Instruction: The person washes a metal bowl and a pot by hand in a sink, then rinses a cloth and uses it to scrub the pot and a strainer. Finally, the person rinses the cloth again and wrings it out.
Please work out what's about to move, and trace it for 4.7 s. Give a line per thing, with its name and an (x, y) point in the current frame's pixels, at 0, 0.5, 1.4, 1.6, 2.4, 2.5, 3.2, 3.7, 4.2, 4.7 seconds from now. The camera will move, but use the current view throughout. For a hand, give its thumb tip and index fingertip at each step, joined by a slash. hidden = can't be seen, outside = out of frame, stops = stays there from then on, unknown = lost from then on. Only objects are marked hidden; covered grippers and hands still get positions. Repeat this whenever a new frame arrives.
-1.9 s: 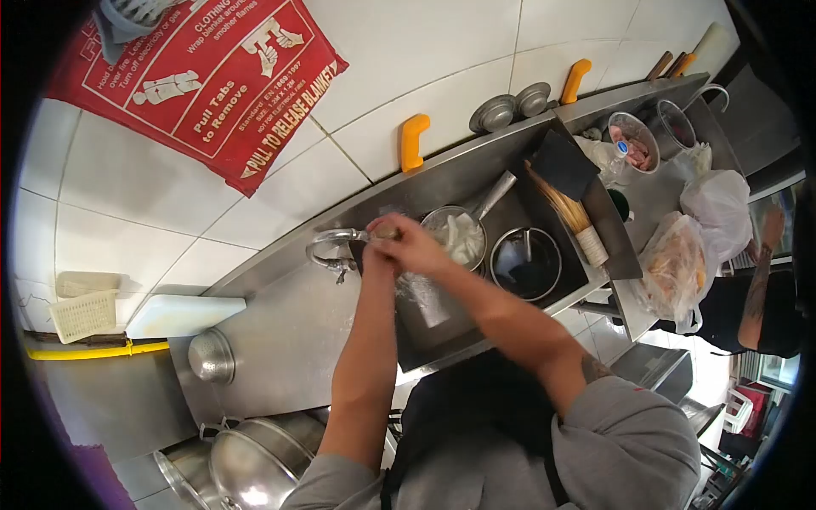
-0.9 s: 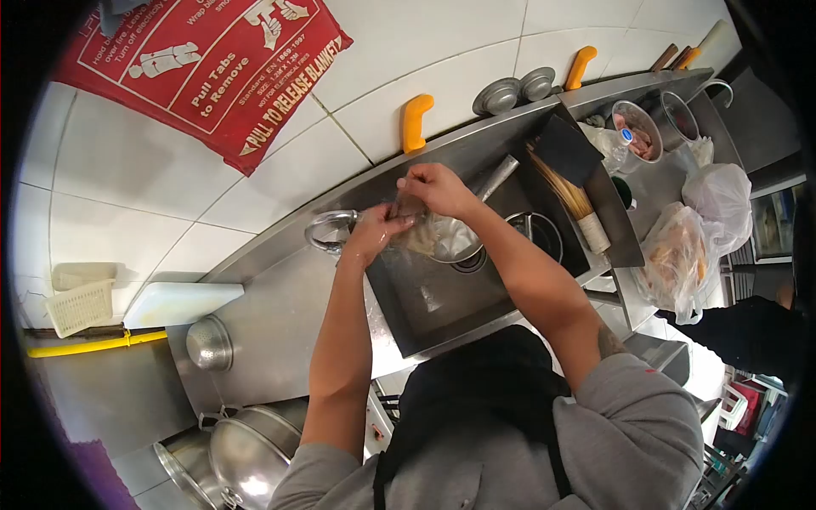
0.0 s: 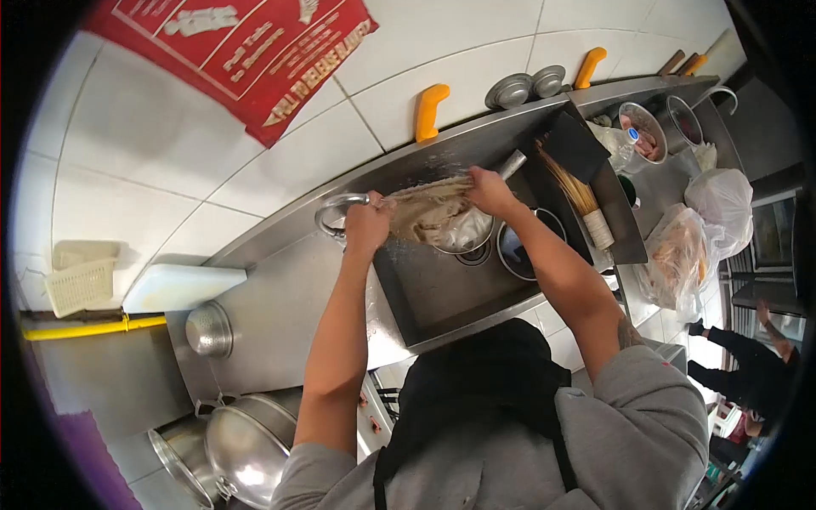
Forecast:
beige cloth: (423, 210) (426, 229) (419, 203) (423, 184) (413, 232) (404, 214) (399, 219) (406, 218) (410, 215) (396, 204)
left hand: (390, 201)/(379, 206) (413, 199)/(387, 164) (433, 228)/(427, 216) (423, 208)/(420, 195) (417, 230)/(414, 210) (407, 204)/(400, 196) (405, 225)/(399, 207) (400, 224)/(410, 208) (408, 226)/(417, 204) (378, 192)/(379, 192)
right hand: (458, 192)/(465, 182) (382, 174)/(393, 183) (371, 90)/(406, 140) (434, 115)/(433, 147) (394, 204)/(384, 207) (406, 197)/(397, 193) (392, 196)/(383, 198) (397, 191)/(385, 195) (395, 188)/(386, 198) (406, 190)/(407, 176)

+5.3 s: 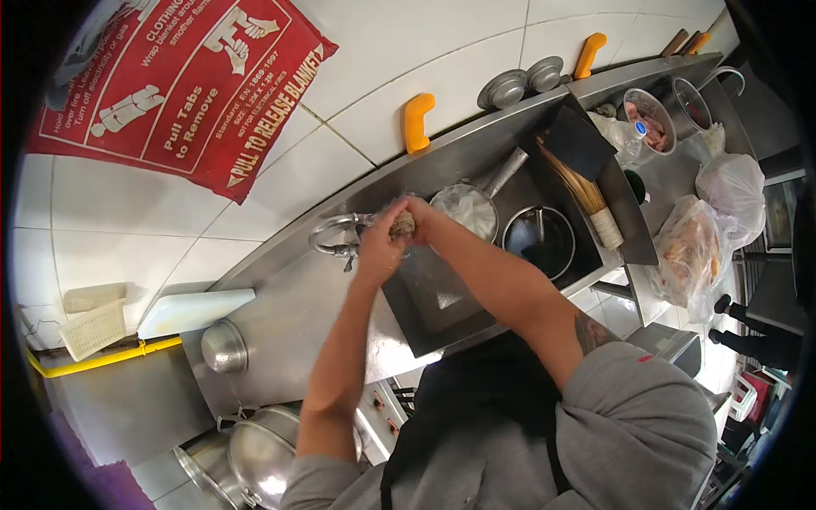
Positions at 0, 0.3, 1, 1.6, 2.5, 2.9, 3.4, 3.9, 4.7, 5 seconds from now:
beige cloth: (403, 226) (393, 221) (499, 332) (572, 409) hidden outside outside outside hidden hidden
beige cloth: (469, 210) (469, 210) (469, 210) (469, 210) (469, 210) (469, 210) (469, 210) (468, 222) (458, 216) (421, 238)
left hand: (405, 236)/(403, 214) (381, 219)/(377, 218) (435, 267)/(436, 265) (544, 325)/(545, 325) (548, 370)/(543, 351) (450, 274)/(445, 258) (460, 231)/(456, 212) (454, 227)/(450, 213) (400, 208)/(395, 195) (389, 229)/(398, 225)
right hand: (392, 207)/(383, 212) (407, 202)/(407, 195) (405, 323)/(401, 318) (530, 371)/(550, 344) outside (626, 439)/(638, 432) (615, 394)/(626, 381) (579, 415)/(590, 404) (413, 239)/(417, 225) (413, 209)/(418, 192)

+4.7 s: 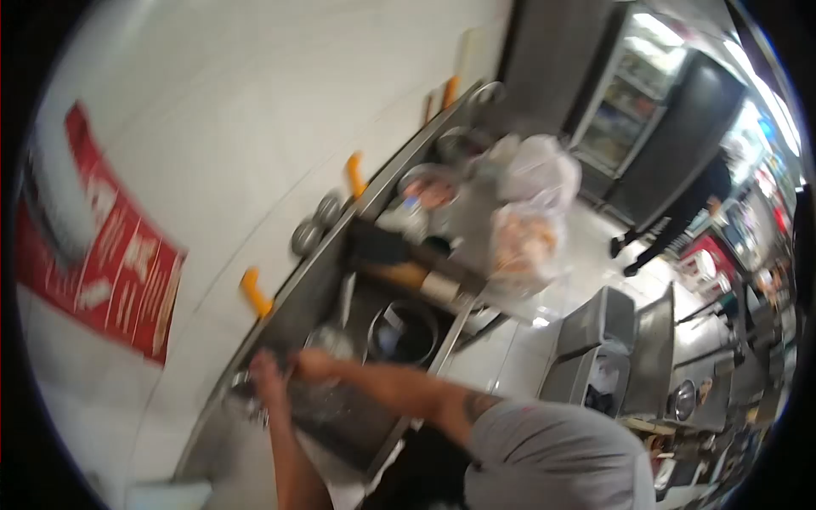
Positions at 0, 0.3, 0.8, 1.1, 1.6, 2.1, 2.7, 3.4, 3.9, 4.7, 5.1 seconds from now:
beige cloth: (319, 347) (296, 371) (310, 398) (313, 379) (316, 364) (294, 386) (314, 377) (309, 375) (306, 373) (316, 376) (276, 396)
left hand: (274, 360)/(267, 352) (274, 377)/(280, 373) (277, 368)/(286, 363) (285, 376)/(281, 365) (268, 357)/(278, 351) (266, 372)/(276, 366) (270, 366)/(282, 360) (273, 360)/(283, 358) (263, 366)/(274, 359) (262, 353)/(274, 348) (243, 386)/(254, 378)
right hand: (296, 379)/(295, 369) (275, 351)/(274, 339) (272, 375)/(278, 372) (269, 361)/(276, 361) (264, 360)/(272, 359) (275, 366)/(276, 366) (260, 369)/(264, 376) (261, 364)/(272, 362) (264, 381)/(261, 375) (269, 367)/(272, 365) (326, 385)/(324, 365)

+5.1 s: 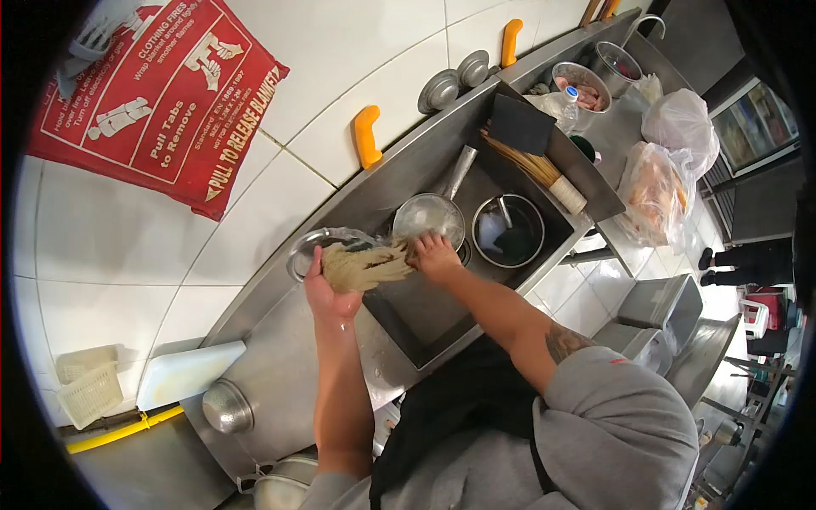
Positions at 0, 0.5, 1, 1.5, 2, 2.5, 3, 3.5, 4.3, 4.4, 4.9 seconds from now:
beige cloth: (360, 266) (358, 290) (373, 252) (377, 246) (383, 252) (389, 234) (384, 242) (372, 261) (386, 248) (387, 244) (387, 265)
left hand: (321, 248)/(338, 240) (319, 260)/(344, 255) (342, 226)/(355, 225) (342, 222)/(354, 218) (350, 215)/(359, 217) (341, 222)/(350, 215) (362, 241)/(365, 240) (340, 221)/(348, 212) (370, 211)/(376, 217) (372, 219)/(375, 217) (352, 227)/(371, 222)
right hand: (411, 261)/(416, 238) (424, 270)/(426, 249) (382, 232)/(379, 229) (381, 227)/(378, 231) (373, 233)/(372, 230) (344, 217)/(340, 218) (378, 211)/(372, 214) (335, 231)/(318, 226) (383, 220)/(384, 217) (387, 227)/(383, 221) (356, 243)/(361, 245)

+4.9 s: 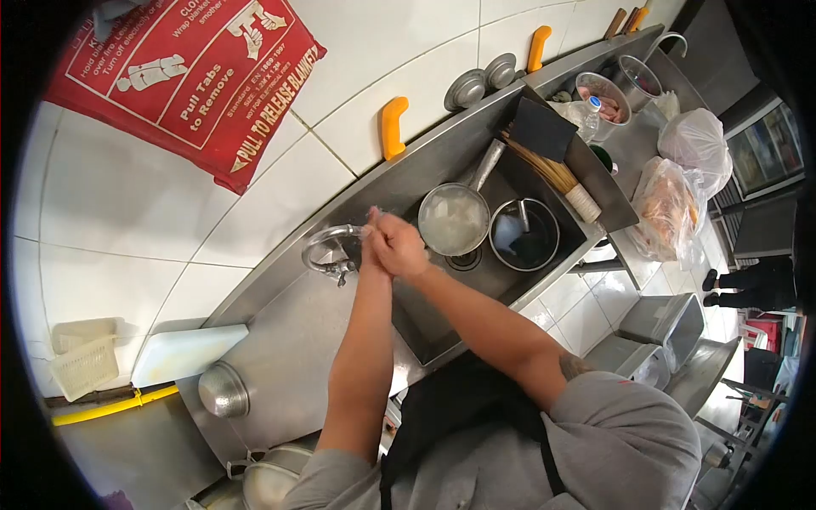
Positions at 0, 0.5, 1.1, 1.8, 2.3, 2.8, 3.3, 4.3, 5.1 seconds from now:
beige cloth: (403, 257) (401, 278) (402, 239) (405, 247) (377, 239) (409, 237) (388, 268) (411, 258) (369, 227)
left hand: (370, 216)/(389, 213) (369, 224)/(377, 223) (372, 225)/(376, 222) (380, 227)/(382, 219) (373, 219)/(387, 219) (385, 247)/(383, 244) (376, 223)/(386, 220) (409, 231)/(397, 214) (402, 251)/(381, 235)
right hand: (373, 233)/(378, 236) (365, 236)/(369, 238) (402, 216)/(411, 213) (400, 236)/(401, 236) (381, 226)/(381, 224) (407, 214)/(404, 212) (374, 235)/(370, 232) (362, 201)/(368, 215) (340, 165)/(351, 190)

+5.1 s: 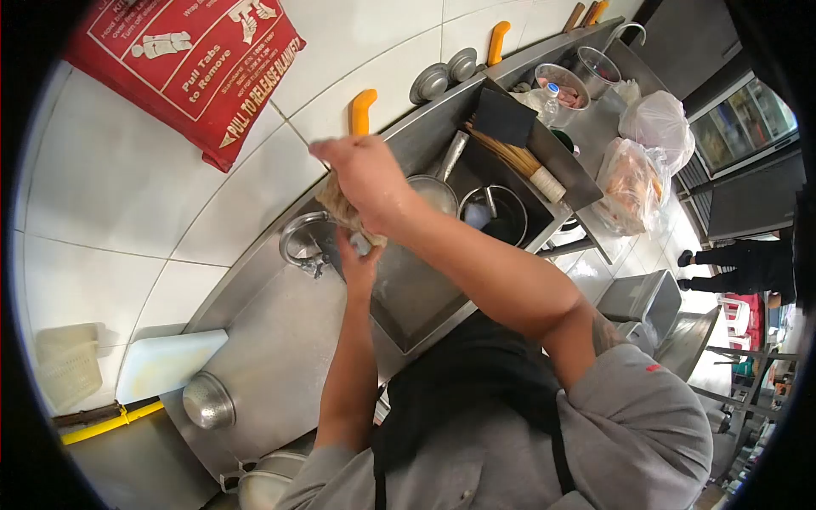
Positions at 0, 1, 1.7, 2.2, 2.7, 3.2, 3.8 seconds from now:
beige cloth: (344, 210) (373, 245) (361, 224) (359, 219) (355, 227) (357, 222) (358, 220)
left hand: (376, 238)/(354, 224) (381, 266)/(371, 234) (351, 202)/(337, 197) (363, 216)/(351, 201) (361, 222)/(355, 215) (354, 207)/(342, 199) (346, 225)/(342, 219)
right hand: (320, 141)/(329, 164) (361, 211)/(350, 221) (360, 215)/(346, 214) (356, 211)/(344, 210) (356, 216)/(350, 212) (357, 211)/(346, 215) (367, 195)/(369, 191)

